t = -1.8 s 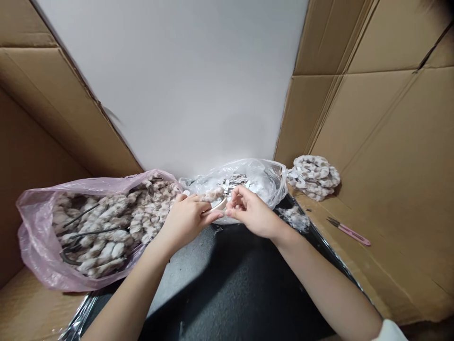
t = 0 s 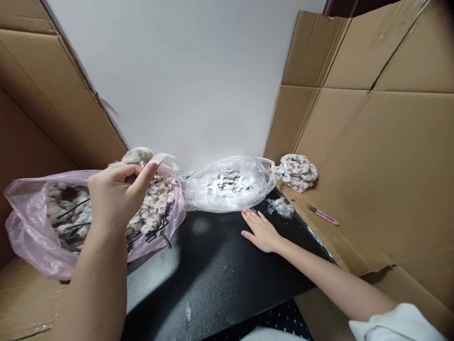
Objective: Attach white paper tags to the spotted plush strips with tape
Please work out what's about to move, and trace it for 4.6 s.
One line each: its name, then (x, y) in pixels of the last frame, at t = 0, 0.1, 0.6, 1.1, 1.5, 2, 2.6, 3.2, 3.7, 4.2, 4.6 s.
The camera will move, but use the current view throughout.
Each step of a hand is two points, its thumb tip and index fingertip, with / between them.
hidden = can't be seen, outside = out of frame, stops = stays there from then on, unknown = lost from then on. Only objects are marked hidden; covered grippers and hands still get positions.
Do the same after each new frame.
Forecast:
spotted plush strip loop: (137, 157) (137, 157) (142, 157) (199, 178) (202, 178) (197, 175) (195, 175) (196, 174) (204, 178) (218, 189) (214, 188)
left hand: (154, 168)/(148, 183) (155, 167)/(147, 183) (160, 168)/(152, 181) (212, 188)/(196, 203) (212, 189)/(198, 202) (208, 185)/(193, 199) (204, 185)/(189, 199) (206, 187)/(191, 200) (212, 189)/(198, 201) (226, 199)/(208, 212) (223, 196)/(207, 209)
right hand: (241, 232)/(241, 213) (247, 231)/(248, 212) (278, 212)/(270, 207) (270, 187)/(267, 182) (264, 267)/(249, 237) (274, 242)/(266, 218) (273, 245)/(263, 220) (268, 233)/(259, 211) (278, 227)/(274, 206) (266, 181)/(263, 182) (227, 198)/(226, 192)

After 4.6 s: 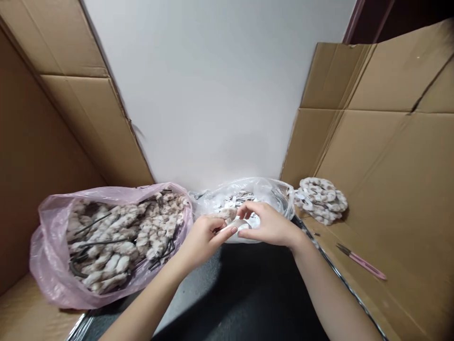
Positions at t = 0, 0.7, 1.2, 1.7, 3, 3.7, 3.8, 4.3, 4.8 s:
spotted plush strip loop: (226, 216) (217, 217) (154, 191) (226, 250) (222, 209) (227, 225) (225, 227) (229, 230) (232, 234)
strip of white tape: hidden (243, 227) (258, 205) (246, 205) (230, 226) (250, 255) (245, 256) (257, 243) (245, 246)
left hand: (234, 226)/(216, 241) (227, 228)/(212, 241) (188, 208)/(181, 222) (231, 266)/(223, 274) (233, 223)/(230, 229) (220, 220)/(214, 220) (222, 219)/(217, 221) (233, 220)/(223, 218) (236, 221)/(224, 228)
right hand: (238, 230)/(238, 222) (261, 224)/(264, 232) (282, 209)/(282, 215) (252, 211)/(248, 199) (234, 233)/(230, 227) (244, 225)/(239, 219) (237, 231)/(229, 209) (249, 227)/(239, 199) (233, 229)/(229, 206)

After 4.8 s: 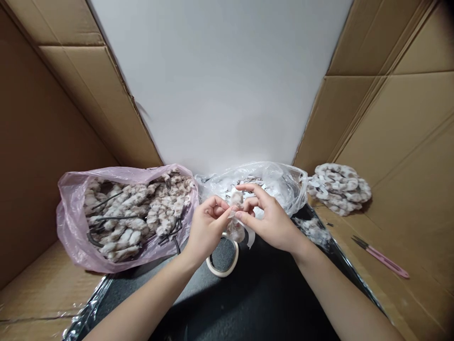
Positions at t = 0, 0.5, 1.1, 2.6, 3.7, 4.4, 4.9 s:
spotted plush strip loop: (235, 220) (235, 216) (250, 226) (251, 249) (261, 242) (272, 258) (265, 248)
strip of white tape: (249, 233) (244, 233) (242, 243) hidden (245, 211) (259, 235) (256, 223)
left hand: (240, 206)/(227, 213) (236, 202)/(233, 215) (245, 229)/(246, 235) (239, 234)/(247, 236) (248, 247)/(259, 247) (266, 269)/(272, 274) (258, 250)/(262, 253)
right hand: (236, 214)/(234, 190) (238, 211)/(235, 193) (246, 202)/(242, 206) (219, 236)/(215, 256) (231, 212)/(242, 195) (244, 215)/(251, 200) (256, 208)/(256, 208)

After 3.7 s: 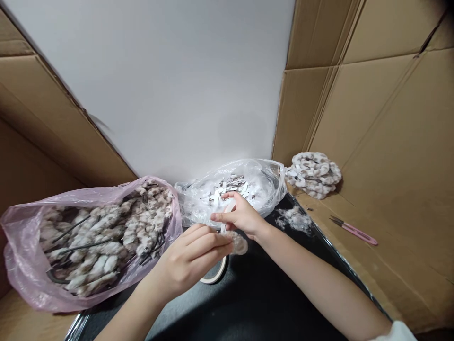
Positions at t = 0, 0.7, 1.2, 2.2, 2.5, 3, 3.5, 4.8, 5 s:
spotted plush strip loop: (237, 243) (251, 257) (244, 248) (241, 239) (238, 242) (220, 231) (210, 239) (235, 226) (236, 226)
strip of white tape: (224, 214) (241, 235) (235, 224) (230, 212) (234, 218) (216, 222) (212, 231) hidden hidden
left hand: (226, 251)/(235, 249) (245, 270)/(253, 273) (237, 252)/(242, 254) (235, 231)/(236, 234) (233, 228)/(232, 233) (215, 213)/(214, 209) (206, 221)/(210, 235) (218, 229)/(230, 219) (219, 232)/(229, 227)
right hand: (207, 218)/(221, 198) (223, 218)/(230, 201) (233, 210)/(233, 209) (229, 207)/(231, 214) (229, 214)/(231, 221) (223, 227)/(221, 234) (226, 241)/(225, 252) (220, 217)/(220, 213) (220, 220)/(224, 203)

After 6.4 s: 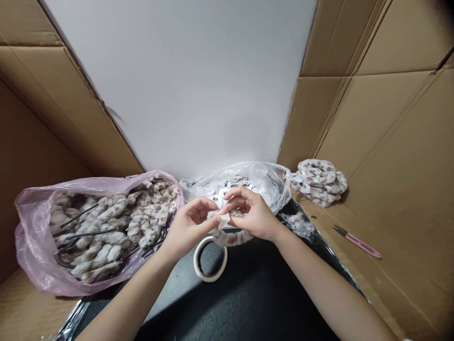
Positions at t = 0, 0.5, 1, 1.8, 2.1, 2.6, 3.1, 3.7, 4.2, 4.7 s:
spotted plush strip loop: (232, 235) (232, 237) (228, 247) (226, 251) (224, 245) (244, 234) (246, 235) (245, 236) (244, 235) (225, 233)
strip of white tape: (223, 216) (222, 213) (220, 217) (225, 227) (223, 225) hidden hidden hidden hidden hidden
left hand: (222, 218)/(217, 213) (221, 217)/(214, 230) (219, 212)/(216, 226) (224, 219)/(220, 235) (224, 225)/(214, 241) (224, 230)/(236, 227) (228, 235)/(239, 233) (228, 233)/(236, 235) (230, 232)/(231, 233) (228, 231)/(222, 236)
right hand: (223, 222)/(225, 202) (225, 217)/(229, 200) (226, 219)/(223, 218) (230, 227)/(229, 231) (231, 233)/(231, 229) (225, 220)/(227, 225) (229, 224)/(223, 216) (234, 223)/(231, 205) (232, 227)/(238, 198) (237, 229)/(238, 210)

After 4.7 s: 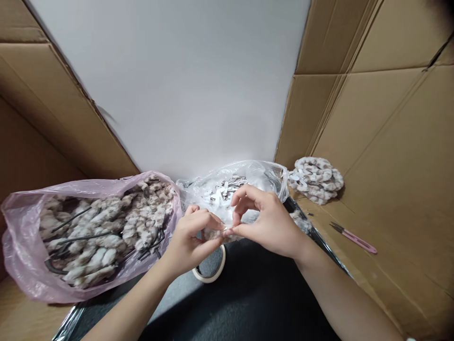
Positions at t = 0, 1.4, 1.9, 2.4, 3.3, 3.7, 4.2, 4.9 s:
spotted plush strip loop: (221, 233) (219, 250) (221, 237) (223, 243) (234, 251) (232, 245) (231, 248) (234, 255)
left hand: (225, 231)/(219, 237) (227, 228)/(217, 244) (223, 225)/(211, 239) (223, 230)/(218, 246) (220, 228)/(219, 224) (216, 224)/(217, 230) (217, 224)/(216, 229) (221, 227)/(224, 231)
right hand: (234, 229)/(235, 210) (231, 226)/(226, 235) (237, 222)/(234, 229) (224, 227)/(234, 238) (224, 220)/(239, 229) (219, 242)/(231, 231) (224, 214)/(237, 226) (226, 214)/(237, 225)

